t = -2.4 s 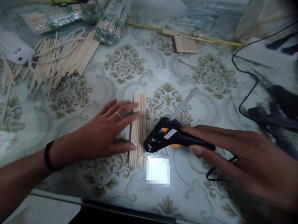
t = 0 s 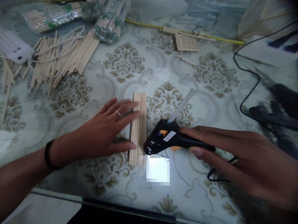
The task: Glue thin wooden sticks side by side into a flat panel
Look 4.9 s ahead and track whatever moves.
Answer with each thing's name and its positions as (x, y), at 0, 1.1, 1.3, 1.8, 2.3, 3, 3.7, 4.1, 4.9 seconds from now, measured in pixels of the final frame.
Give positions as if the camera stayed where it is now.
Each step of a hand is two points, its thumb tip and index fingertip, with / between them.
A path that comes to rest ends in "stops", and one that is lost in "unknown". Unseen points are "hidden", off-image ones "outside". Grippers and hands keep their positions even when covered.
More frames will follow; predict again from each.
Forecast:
black hot glue gun: (170, 137) (170, 138) (169, 139) (169, 140) (168, 142) (166, 146) (172, 127) (174, 115) (177, 100)
right hand: (193, 147)/(169, 132) (193, 148)/(172, 124) (192, 149)/(174, 124) (191, 149)/(169, 134) (190, 150)/(167, 131) (186, 150)/(162, 137) (194, 138)/(173, 123) (190, 130)/(177, 114) (185, 114)/(179, 104)

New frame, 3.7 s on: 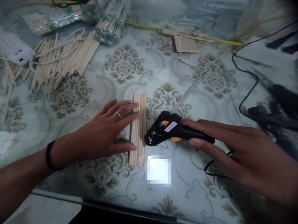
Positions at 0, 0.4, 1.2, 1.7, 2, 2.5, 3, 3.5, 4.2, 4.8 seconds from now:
black hot glue gun: (171, 128) (173, 115) (177, 101) (174, 104) (175, 104) (175, 102) (191, 91) (197, 106) (196, 118) (193, 118)
long panel of wooden sticks: (138, 129) (138, 130) (138, 131) (138, 131) (138, 130) (138, 130) (138, 137) (138, 138) (138, 141) (138, 141)
left hand: (135, 147)/(140, 116) (135, 147)/(139, 116) (135, 147)/(138, 119) (134, 146)/(138, 120) (134, 147)/(138, 119) (134, 147)/(138, 120) (132, 154)/(140, 126) (131, 155)/(140, 128) (128, 154)/(141, 131) (128, 153)/(141, 131)
right hand: (194, 138)/(173, 124) (190, 130)/(176, 114) (185, 115)/(179, 104) (183, 117)/(176, 106) (183, 118)/(173, 105) (186, 113)/(178, 105) (218, 111)/(202, 109) (206, 115)/(200, 104) (185, 122)/(186, 111) (183, 121)/(181, 115)

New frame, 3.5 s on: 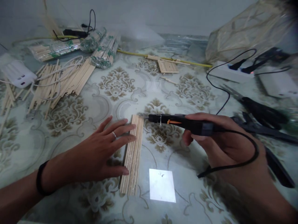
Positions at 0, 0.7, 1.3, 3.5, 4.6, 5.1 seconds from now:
black hot glue gun: (179, 122) (181, 132) (179, 132) (178, 133) (177, 135) (179, 138)
right hand: (188, 130)/(182, 121) (172, 136)/(172, 126) (171, 135)/(169, 129) (167, 135)/(166, 133) (168, 138)/(166, 135) (170, 142)/(165, 137)

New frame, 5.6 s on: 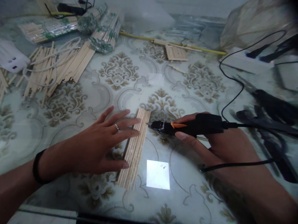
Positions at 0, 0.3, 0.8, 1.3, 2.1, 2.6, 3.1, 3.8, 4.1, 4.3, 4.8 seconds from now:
black hot glue gun: (185, 127) (185, 128) (185, 129) (185, 132) (185, 137) (184, 130) (185, 131) (183, 134) (183, 135) (183, 135) (183, 137)
right hand: (174, 130)/(171, 126) (174, 133)/(170, 127) (173, 133)/(166, 130) (173, 135)/(167, 132) (174, 138)/(171, 137) (174, 133)/(166, 129) (174, 136)/(166, 131) (174, 139)/(167, 134) (172, 138)/(167, 135) stops

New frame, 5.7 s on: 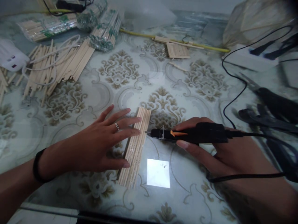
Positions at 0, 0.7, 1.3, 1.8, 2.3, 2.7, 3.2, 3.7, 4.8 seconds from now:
black hot glue gun: (186, 134) (186, 143) (185, 151) (184, 148) (183, 144) (185, 137) (186, 132) (187, 134) (186, 143)
right hand: (175, 138)/(171, 136) (174, 146)/(173, 146) (174, 154)/(172, 156) (173, 152)/(171, 152) (173, 147)/(171, 145) (173, 141)/(169, 137) (176, 136)/(171, 135) (176, 137)/(174, 139) (174, 145)/(174, 148)

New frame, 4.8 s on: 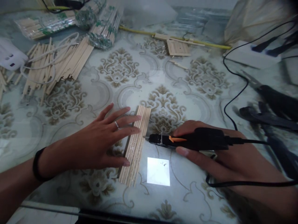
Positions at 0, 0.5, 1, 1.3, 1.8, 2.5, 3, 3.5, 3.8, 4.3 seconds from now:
black hot glue gun: (186, 141) (185, 145) (184, 144) (184, 150) (185, 160) (184, 166) (185, 162) (185, 158) (185, 155) (185, 154)
left hand: (128, 165)/(138, 135) (128, 164)/(138, 134) (130, 158)/(137, 130) stops
right hand: (175, 143)/(174, 146) (171, 148)/(173, 150) (171, 147)/(173, 150) (172, 155)/(176, 158) (171, 162)/(176, 169) (169, 169)/(179, 177) (172, 163)/(178, 169) (174, 160)/(176, 165) (174, 156)/(174, 159) (171, 155)/(178, 163)

